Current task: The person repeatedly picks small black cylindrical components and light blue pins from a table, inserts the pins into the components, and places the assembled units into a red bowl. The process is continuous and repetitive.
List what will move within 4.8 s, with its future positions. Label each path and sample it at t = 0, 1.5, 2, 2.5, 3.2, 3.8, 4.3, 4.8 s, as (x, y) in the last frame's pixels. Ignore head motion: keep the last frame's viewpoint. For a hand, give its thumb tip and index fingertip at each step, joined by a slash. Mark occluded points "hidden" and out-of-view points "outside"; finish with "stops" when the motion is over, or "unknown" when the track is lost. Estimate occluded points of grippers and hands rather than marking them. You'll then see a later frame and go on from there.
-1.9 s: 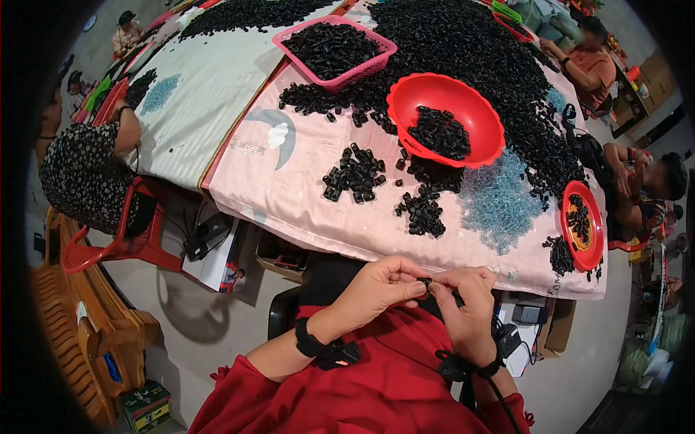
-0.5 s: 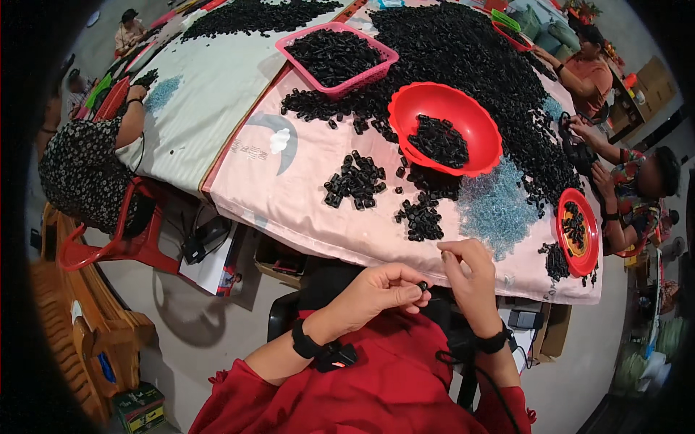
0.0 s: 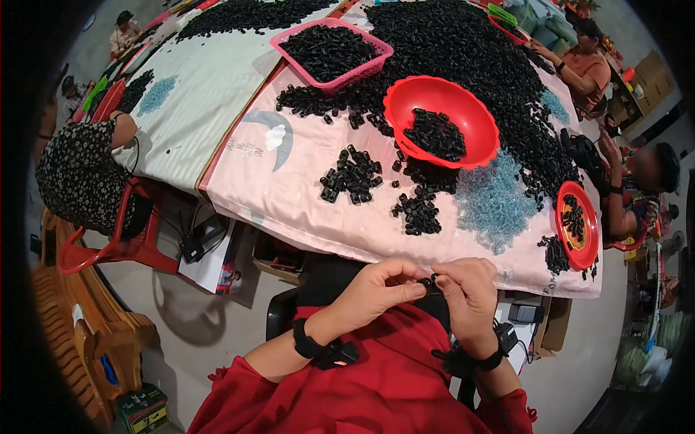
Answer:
black cylindrical component: (426, 284) (426, 284) (431, 290) (429, 286) (435, 250) (447, 232) (444, 238) (441, 244)
left hand: (420, 288)/(428, 275) (418, 287)/(424, 277) (421, 286)/(428, 283) (421, 280)/(424, 293) (409, 261)/(412, 264) (440, 242)/(440, 230) (441, 240)/(441, 231) (441, 248)/(444, 243)
right hand: (436, 279)/(436, 269) (434, 291)/(435, 274) (424, 296)/(433, 273) (422, 295)/(432, 273) (457, 250)/(461, 226) (465, 241)/(463, 230) (477, 237)/(474, 225) (467, 245)/(463, 232)

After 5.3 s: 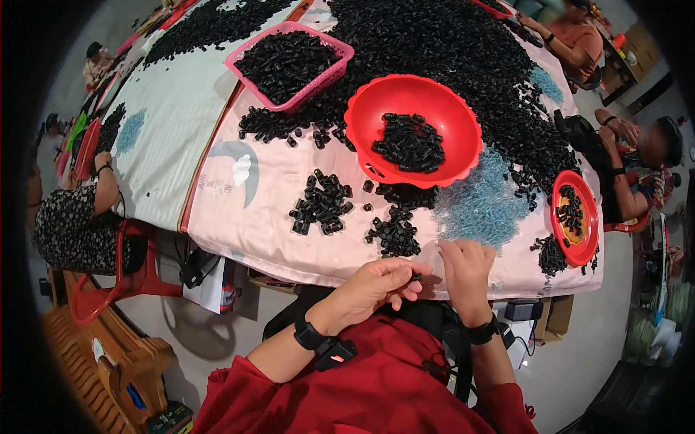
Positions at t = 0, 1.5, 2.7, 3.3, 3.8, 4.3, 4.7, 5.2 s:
black cylindrical component: hidden hidden hidden (400, 253) (402, 248) (402, 265) stops
left hand: (407, 270)/(423, 271) (368, 211)/(362, 212) (381, 235)/(371, 233) (399, 262)/(390, 258) (401, 259)/(395, 259) (400, 272)/(405, 266) (398, 268)/(410, 257) (396, 271)/(401, 263)
right hand: (445, 254)/(443, 245) (444, 245)/(448, 243) (441, 258)/(441, 251) (409, 261)/(406, 254) (414, 252)/(414, 246) (419, 242)/(418, 237) (419, 261)/(417, 256) (410, 267)/(408, 260)

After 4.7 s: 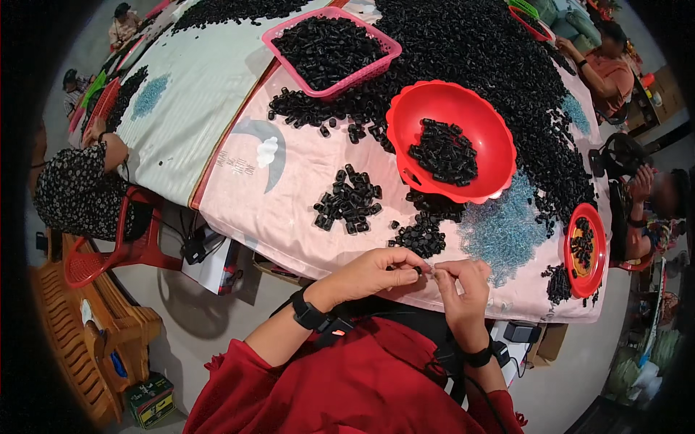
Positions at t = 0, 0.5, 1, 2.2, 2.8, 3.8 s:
black cylindrical component: (418, 270) (418, 275) (418, 275) (408, 259) (427, 275) (427, 276)
small black insert: hidden hidden hidden (417, 262) (439, 272) (440, 278)
left hand: (417, 277)/(429, 267) (414, 280)/(419, 272) (415, 278)/(417, 274) (403, 260)/(408, 257) (423, 278)/(427, 275) (421, 282)/(427, 274)
right hand: (439, 273)/(438, 268) (431, 278)/(430, 271) (424, 281)/(422, 270) (422, 271)/(420, 261) (446, 275)/(444, 267) (439, 285)/(441, 270)

